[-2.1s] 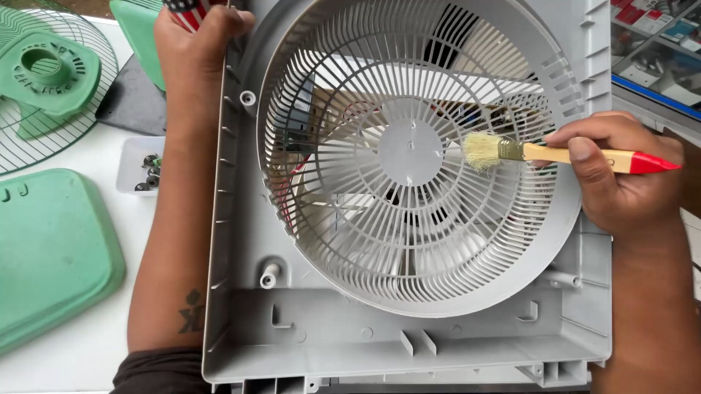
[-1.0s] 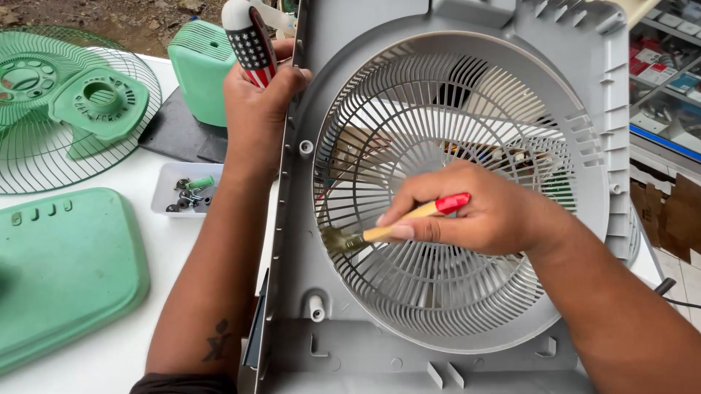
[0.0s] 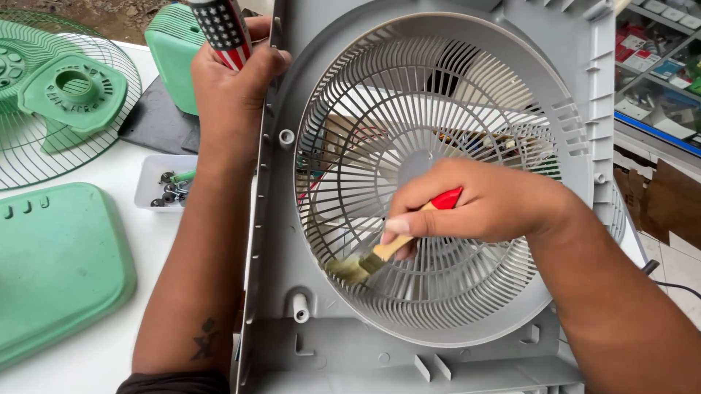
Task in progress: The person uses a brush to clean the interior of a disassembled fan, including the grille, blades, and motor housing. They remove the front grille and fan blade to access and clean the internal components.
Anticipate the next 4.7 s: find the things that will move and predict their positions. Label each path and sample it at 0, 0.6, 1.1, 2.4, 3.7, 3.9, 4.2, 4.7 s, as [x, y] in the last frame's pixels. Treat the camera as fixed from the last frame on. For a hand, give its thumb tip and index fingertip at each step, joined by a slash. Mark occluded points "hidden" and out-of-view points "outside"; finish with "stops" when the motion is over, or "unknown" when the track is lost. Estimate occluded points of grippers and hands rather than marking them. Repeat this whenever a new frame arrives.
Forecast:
wooden paintbrush with red tip: [396, 239] [496, 172] [580, 173] [559, 156] outside outside [681, 213] [629, 209]
screwdriver with American flag handle: [225, 30] [216, 31] [206, 22] [217, 16] [187, 16] [182, 19] [191, 24] [191, 22]
left hand: [281, 53]/[280, 28] [273, 44]/[268, 28] [273, 47]/[270, 20] [283, 47]/[280, 23] [258, 44]/[255, 21] [253, 46]/[247, 23] [256, 47]/[252, 28] [260, 42]/[246, 27]
right hand: [398, 231]/[384, 250] [506, 173]/[488, 177] [564, 171]/[568, 163] [552, 152]/[546, 140] outside unknown

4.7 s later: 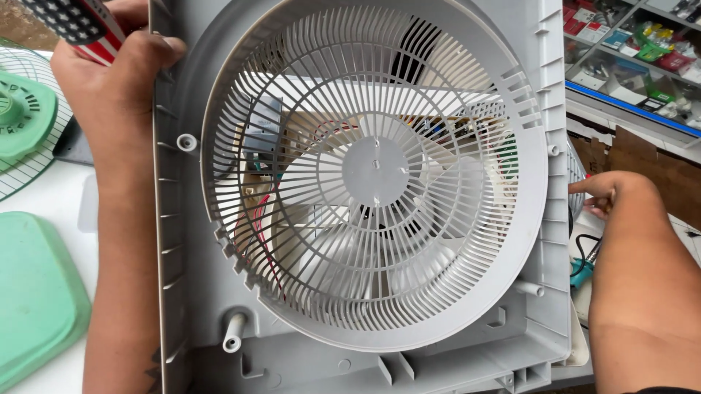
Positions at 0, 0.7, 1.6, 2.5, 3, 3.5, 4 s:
wooden paintbrush with red tip: [588, 180] [629, 91] [512, 98] [453, 158] [424, 223] [407, 266] [429, 305]
screwdriver with American flag handle: [82, 24] [97, 29] [108, 14] [100, 16] stops
left hand: [173, 42]/[155, 25] [178, 36]/[143, 46] [186, 22]/[149, 41] [183, 25]/[145, 43] [187, 29]/[156, 34] [184, 37]/[179, 17] [187, 34]/[168, 25]
right hand: [564, 190]/[579, 196] [662, 46]/[627, 59] [507, 112]/[487, 107] [474, 170]/[442, 163] [439, 246]/[410, 234] [420, 267]/[384, 260] [445, 309]/[408, 297]

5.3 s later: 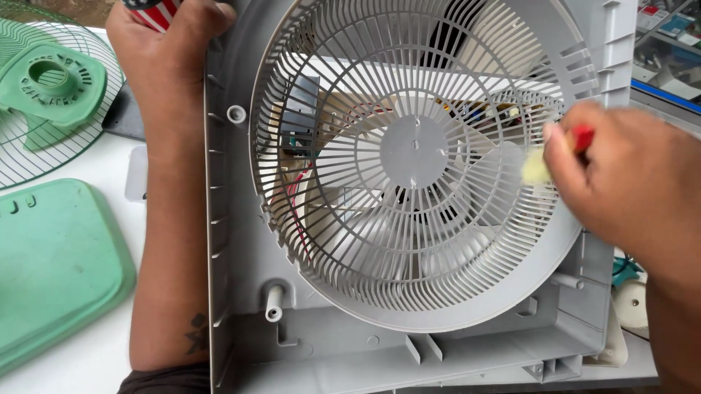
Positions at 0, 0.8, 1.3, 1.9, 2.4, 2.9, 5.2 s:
wooden paintbrush with red tip: [559, 151] [493, 88] [545, 294] [647, 337] [657, 360] [658, 366] [346, 378]
screwdriver with American flag handle: [153, 9] [143, 5] [144, 6] [137, 1] [143, 6] [165, 11] [156, 1]
left hand: [221, 7]/[182, 20] [222, 17]/[196, 7] [223, 13]/[180, 29] [215, 8]/[173, 16] [206, 9]/[171, 37] outside/[167, 32] [225, 4]/[181, 24]
right hand: [545, 135]/[566, 164] [479, 106]/[514, 108] [579, 273]/[531, 284] [646, 323]/[633, 330] [671, 335]/[651, 335] [667, 354]/[642, 380] [375, 387]/outside

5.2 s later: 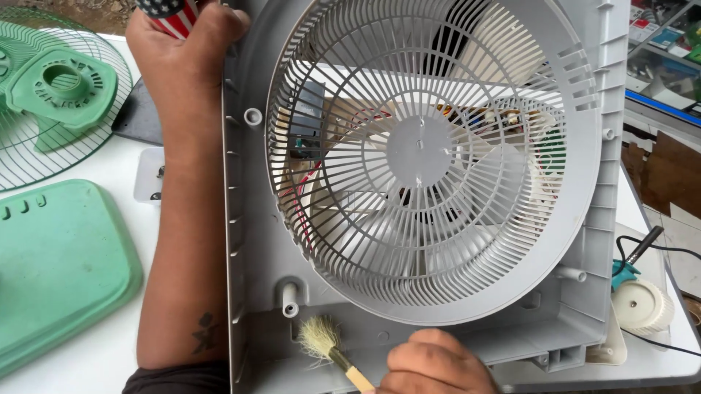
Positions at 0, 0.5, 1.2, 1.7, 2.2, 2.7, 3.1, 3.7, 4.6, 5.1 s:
wooden paintbrush with red tip: [359, 380] [354, 363] [429, 358] [662, 345] [680, 320] [694, 307] [663, 279] [661, 333] [693, 42] [689, 56]
screwdriver with American flag handle: [172, 13] [166, 6] outside outside [163, 10] [159, 5] [161, 9] [162, 12] outside outside
left hand: [237, 15]/[195, 35] [237, 8]/[205, 19] [238, 13]/outside [232, 17]/outside [230, 23]/outside [231, 20]/outside [230, 23]/outside [230, 21]/outside [236, 22]/outside [234, 28]/outside
right hand: [389, 387]/outside [379, 375]/[376, 388] [483, 385]/[490, 384] outside/[679, 362] [695, 322]/[660, 302] outside/[676, 292] [684, 308]/[656, 282] outside/[649, 319] outside/[679, 30] [681, 7]/[673, 52]

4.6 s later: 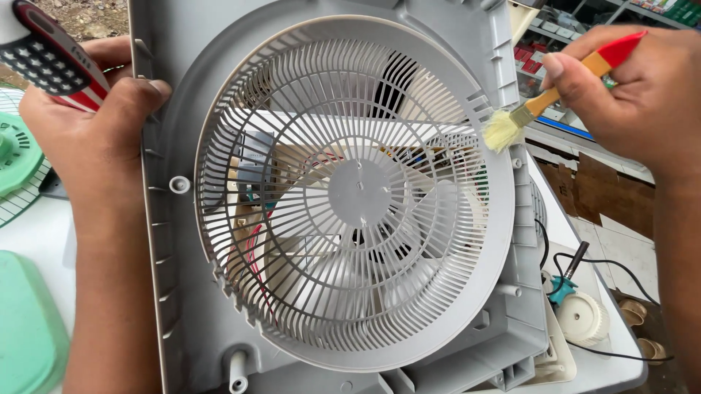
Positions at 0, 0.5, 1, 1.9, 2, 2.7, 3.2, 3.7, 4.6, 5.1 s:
wooden paintbrush with red tip: [561, 90] [561, 100] [586, 77] [576, 66] [568, 91] [581, 71] [598, 67] [594, 69] [571, 98] [597, 105]
screwdriver with American flag handle: [49, 57] [41, 69] [39, 64] [42, 65] [41, 65] [45, 68] [43, 69] [47, 72] [48, 76] [57, 78]
left hand: [156, 88]/[142, 52] [153, 94]/[144, 57] [153, 91]/[142, 57] [155, 90]/[144, 60] [155, 91]/[144, 59] [153, 90]/[143, 64] [154, 89]/[143, 63] [154, 89]/[141, 64] [154, 87]/[135, 69] [157, 84]/[126, 76]
right hand: [552, 49]/[550, 80] [547, 63]/[549, 97] [606, 34]/[585, 55] [608, 34]/[575, 55] [586, 52]/[562, 85] [617, 39]/[584, 58] [660, 43]/[612, 50] [655, 47]/[607, 54] [622, 58]/[577, 86] [646, 92]/[610, 90]

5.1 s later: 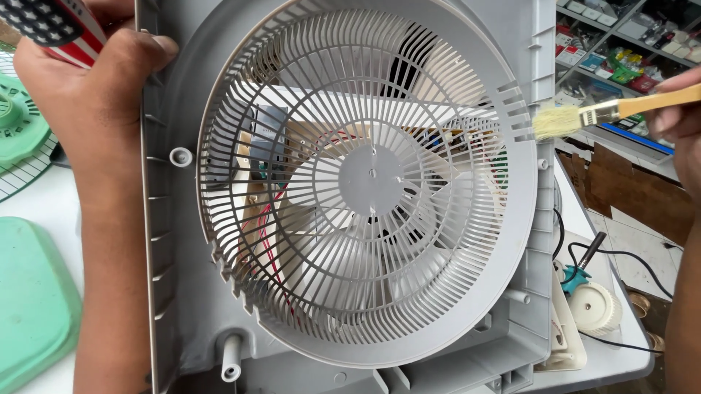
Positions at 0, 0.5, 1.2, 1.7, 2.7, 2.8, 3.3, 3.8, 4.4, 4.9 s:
wooden paintbrush with red tip: [641, 105] [639, 107] [632, 84] [636, 56] [327, 217] [337, 187] [330, 176] [372, 110] [350, 170] [358, 168]
screwdriver with American flag handle: [53, 24] [56, 24] [48, 22] [60, 22] [66, 3] [73, 8] outside outside stops
left hand: [163, 41]/[129, 28] [164, 39]/[123, 32] [156, 33]/[103, 20] [167, 40]/[134, 22] [173, 44]/[164, 3] [176, 44]/[169, 3] [177, 39]/outside stops
right hand: [700, 94]/[657, 90] [699, 88]/[653, 91] outside/[647, 68] outside/[655, 41] [340, 208]/[309, 196] [346, 172]/[321, 181] [344, 157]/[330, 175] [407, 92]/[375, 115] [383, 129]/[352, 165] [381, 139]/[352, 170]

